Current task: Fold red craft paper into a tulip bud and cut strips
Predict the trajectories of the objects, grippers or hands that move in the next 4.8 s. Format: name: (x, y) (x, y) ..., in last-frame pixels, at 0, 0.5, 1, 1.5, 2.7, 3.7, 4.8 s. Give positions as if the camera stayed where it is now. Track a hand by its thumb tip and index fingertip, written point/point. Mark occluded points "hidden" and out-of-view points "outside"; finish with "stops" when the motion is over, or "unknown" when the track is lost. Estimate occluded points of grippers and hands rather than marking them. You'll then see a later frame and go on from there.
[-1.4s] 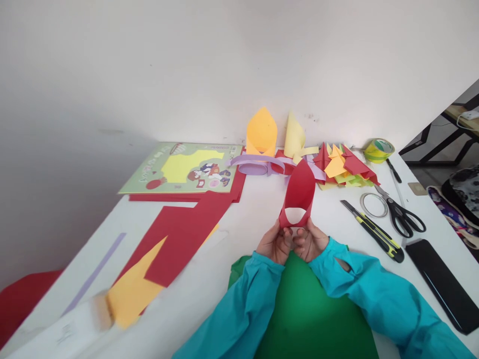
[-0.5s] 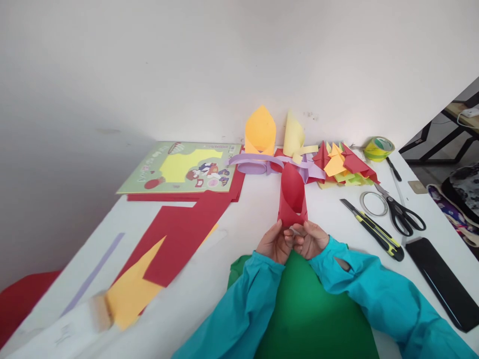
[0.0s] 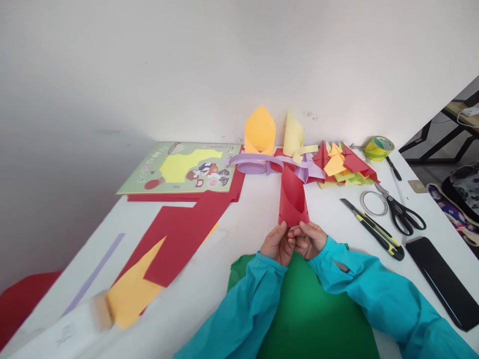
red paper tulip bud: (293, 199) (294, 199) (292, 198) (295, 195) (293, 201) (308, 220) (291, 216)
left hand: (287, 221)/(289, 229) (290, 223)/(290, 233) (289, 222)/(285, 230) (285, 223)/(286, 222) (280, 221)/(281, 229) (289, 226)/(291, 234) (296, 229)/(291, 244)
right hand: (300, 222)/(295, 232) (298, 225)/(295, 236) (303, 220)/(301, 237) (303, 214)/(301, 231) (313, 215)/(313, 243) (302, 218)/(315, 234) (295, 229)/(296, 241)

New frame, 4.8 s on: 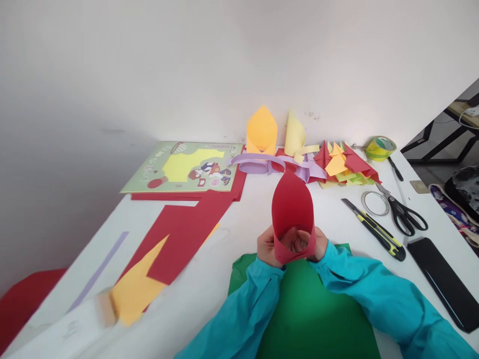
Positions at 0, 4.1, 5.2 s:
left hand: (298, 229)/(292, 243) (287, 235)/(296, 232) (281, 234)/(271, 252)

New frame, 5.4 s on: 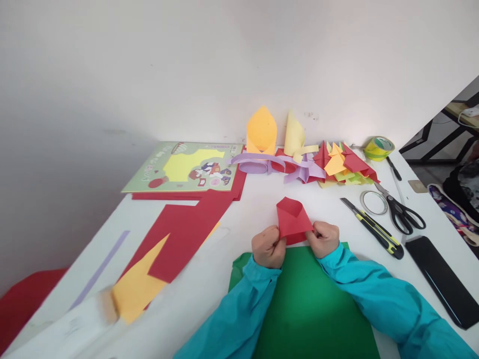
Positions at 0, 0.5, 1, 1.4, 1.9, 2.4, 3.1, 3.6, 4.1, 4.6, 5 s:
red paper tulip bud: (293, 220) (293, 215) (290, 212) (289, 212) (289, 211) (289, 212) (291, 211) (293, 213) (285, 209) (287, 206) (290, 206)
left hand: (282, 233)/(273, 252) (279, 234)/(272, 252) (275, 234)/(275, 246) (277, 233)/(278, 246) (279, 233)/(279, 246) (280, 232)/(279, 246) (284, 231)/(280, 250) (286, 234)/(279, 256) (278, 230)/(272, 253) (286, 235)/(282, 255) (292, 236)/(287, 255)
right hand: (309, 227)/(318, 243) (308, 228)/(316, 244) (305, 228)/(305, 235) (299, 232)/(294, 222) (293, 235)/(292, 226) (292, 234)/(292, 225) (292, 235)/(293, 226) (296, 232)/(298, 221) (309, 227)/(311, 233) (301, 222)/(301, 230) (302, 221)/(302, 226)

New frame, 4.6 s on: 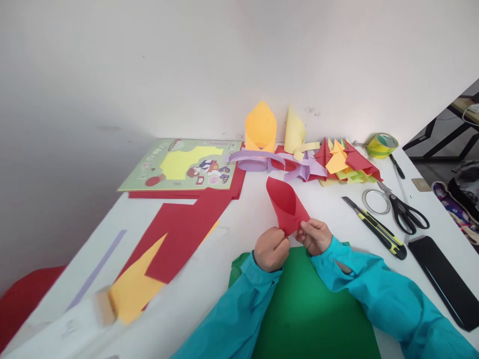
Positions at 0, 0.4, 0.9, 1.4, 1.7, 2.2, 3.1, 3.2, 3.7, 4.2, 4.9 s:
red paper tulip bud: (287, 205) (290, 206) (298, 196) (297, 196) (298, 196) (300, 196) (294, 194) stops
left hand: (286, 235)/(282, 256) (293, 236)/(287, 256) (301, 229)/(298, 232) (298, 228)/(296, 233) (296, 228)/(295, 231) (299, 229)/(297, 230) (294, 227)/(288, 233) (294, 227)/(289, 234) (293, 226)/(291, 228) stops

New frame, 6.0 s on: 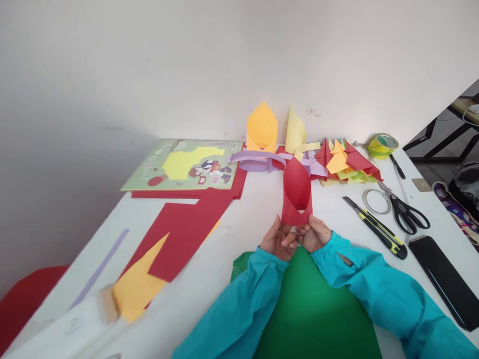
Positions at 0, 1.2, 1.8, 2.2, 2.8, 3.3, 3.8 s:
red paper tulip bud: (297, 194) (298, 193) (295, 195) (301, 196) (308, 202) (310, 207) (319, 166)
left hand: (281, 213)/(288, 215) (286, 220)/(294, 220) (288, 222)/(289, 221) (289, 223)/(291, 226) (286, 225)/(289, 227) (287, 227)/(291, 236) (294, 191)/(303, 191)
right hand: (309, 214)/(308, 227) (308, 217)/(307, 226) (314, 212)/(319, 236) (315, 209)/(322, 234) (313, 212)/(315, 224) (309, 206)/(314, 219) (332, 175)/(341, 200)

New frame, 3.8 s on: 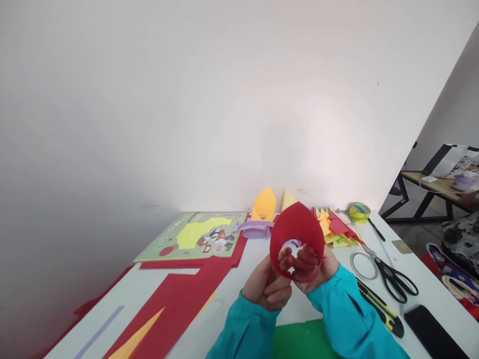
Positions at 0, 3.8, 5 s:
red paper tulip bud: (297, 234) (290, 254) (301, 260)
left hand: (283, 252)/(288, 252) (285, 266)/(287, 275) unknown
right hand: (304, 240)/(314, 257) (294, 274)/(290, 280) (295, 273)/(287, 272)

